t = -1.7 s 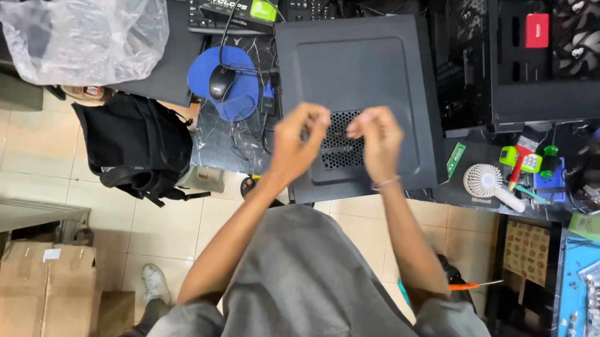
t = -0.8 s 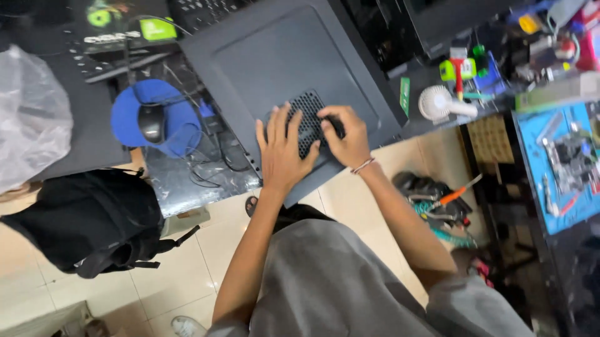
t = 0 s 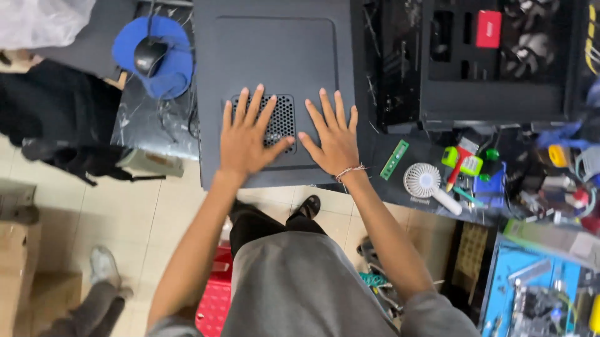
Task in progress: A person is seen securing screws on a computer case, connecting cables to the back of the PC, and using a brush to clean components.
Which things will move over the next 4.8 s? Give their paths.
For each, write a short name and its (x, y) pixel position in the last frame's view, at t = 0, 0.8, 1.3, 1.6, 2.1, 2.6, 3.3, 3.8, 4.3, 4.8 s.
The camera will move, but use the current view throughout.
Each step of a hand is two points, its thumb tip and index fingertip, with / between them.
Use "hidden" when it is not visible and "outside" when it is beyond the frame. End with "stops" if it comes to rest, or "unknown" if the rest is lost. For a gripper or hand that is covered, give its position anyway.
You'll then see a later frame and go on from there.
red-handled paintbrush: (461, 159) (461, 159) (461, 159) (461, 159) (461, 159) (461, 159) (461, 159) (461, 159) (461, 159) (483, 168)
left hand: (295, 137)/(273, 93) (265, 95)/(252, 64) (253, 54)/(231, 19) (250, 50)/(230, 18) (251, 47)/(227, 13) (298, 77)/(268, 43) (420, 229)/(415, 216) (465, 216)/(463, 209) (469, 192)/(472, 188) (497, 169)/(483, 159)
right hand: (301, 133)/(306, 101) (305, 135)/(311, 104) (317, 64)/(326, 32) (314, 61)/(325, 25) (314, 58)/(342, 15) (319, 64)/(341, 23) (428, 203)/(424, 201) (466, 197)/(460, 199) (469, 187)/(474, 181) (475, 191)/(476, 177)

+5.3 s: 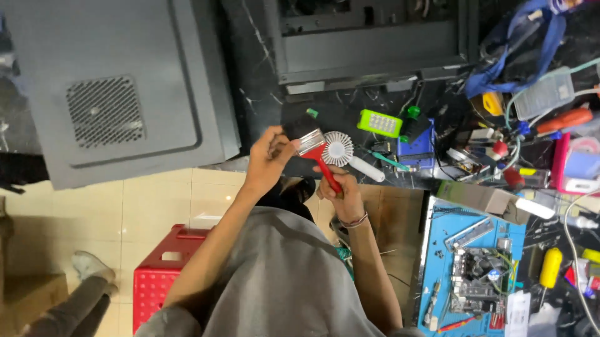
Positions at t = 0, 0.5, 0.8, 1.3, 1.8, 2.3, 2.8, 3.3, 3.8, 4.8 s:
red-handled paintbrush: (316, 153) (228, 141) (186, 94) (29, 169) (24, 120) outside outside outside outside (188, 50)
left hand: (295, 143)/(291, 133) (173, 150)/(160, 143) (81, 121)/(67, 109) outside outside outside outside outside outside (124, 39)/(163, 25)
right hand: (337, 178)/(319, 166) (258, 100)/(247, 136) (176, 39)/(194, 89) (19, 149)/(57, 168) outside/(22, 125) outside outside outside outside (197, 36)/(217, 77)

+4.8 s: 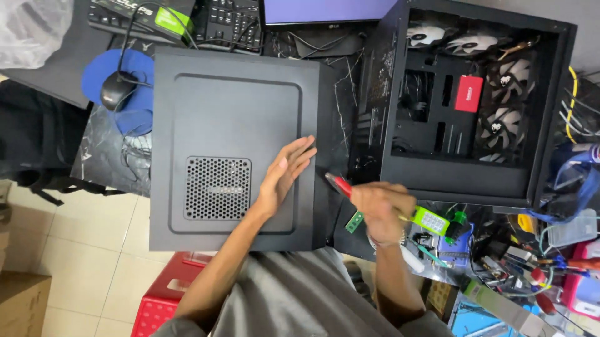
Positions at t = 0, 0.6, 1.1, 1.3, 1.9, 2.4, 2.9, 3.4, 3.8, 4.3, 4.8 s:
red-handled paintbrush: (349, 190) (299, 283) (225, 293) (284, 292) (184, 306) (247, 275) (275, 275) (246, 274) (279, 262) (243, 258) (197, 259)
left hand: (284, 157)/(306, 139) (263, 239)/(291, 217) (165, 299)/(187, 268) (146, 309)/(166, 280) (183, 305)/(193, 285) (225, 302)/(226, 284) (219, 304)/(223, 294) (223, 307)/(226, 298) (221, 310)/(226, 301) (200, 312)/(204, 303) (175, 316)/(180, 305)
right hand: (379, 200)/(373, 222) (332, 282)/(331, 298) (264, 300)/(258, 313) (283, 307)/(280, 312) outside/(195, 330) (247, 302)/(253, 284) (260, 299)/(265, 285) (246, 298)/(249, 284) (263, 278)/(267, 270) (230, 273)/(231, 268) (193, 290)/(191, 278)

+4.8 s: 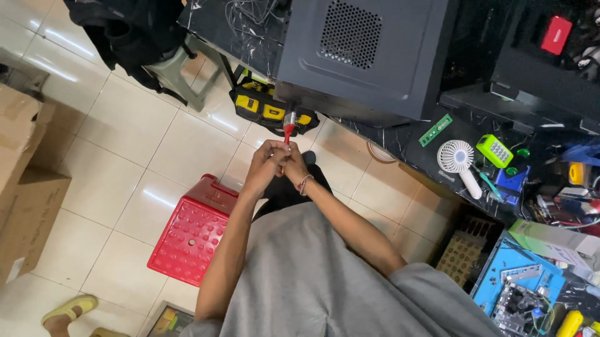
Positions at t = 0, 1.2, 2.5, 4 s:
red-handled paintbrush: (289, 129) (406, 170) (408, 38) (411, 41)
left hand: (288, 151)/(287, 149) (340, 121)/(339, 121) (433, 23)/(433, 29) outside
right hand: (279, 159)/(278, 148) (388, 167)/(390, 162) (430, 45)/(429, 36) outside

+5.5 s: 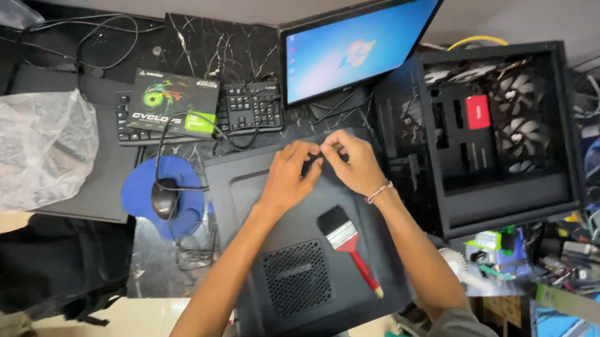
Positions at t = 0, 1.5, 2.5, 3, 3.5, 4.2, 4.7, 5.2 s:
black LG monitor: (356, 51) (364, 35) (366, 41) (366, 41) hidden hidden hidden hidden
left hand: (318, 161)/(317, 156) (325, 59)/(316, 23) (394, 96)/(397, 95) (393, 256)/(396, 253) outside outside (517, 299)/(516, 285) (497, 263)/(506, 256)
right hand: (322, 149)/(325, 150) (455, 2)/outside (419, 91)/(424, 74) (402, 260)/(401, 243) outside outside (527, 309)/(529, 291) (499, 276)/(502, 276)

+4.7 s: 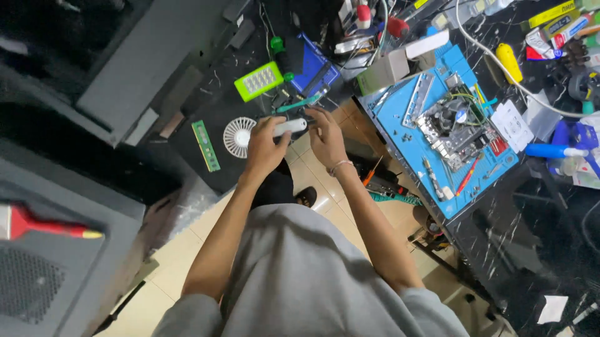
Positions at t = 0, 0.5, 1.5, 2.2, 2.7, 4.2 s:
small black video adapter: hidden (283, 90) (306, 97) (481, 240) (479, 237) hidden
small dark video adapter: hidden (304, 104) (330, 105) (486, 244) (485, 250) hidden
left hand: (288, 134)/(284, 119) (281, 101)/(282, 89) (311, 101)/(312, 85) (473, 247)/(481, 228) (476, 244)/(482, 231) (157, 319)/(170, 310)
right hand: (315, 131)/(306, 111) (298, 111)/(307, 107) (324, 111)/(334, 98) (486, 247)/(490, 242) (489, 253)/(486, 252) (206, 278)/(203, 270)

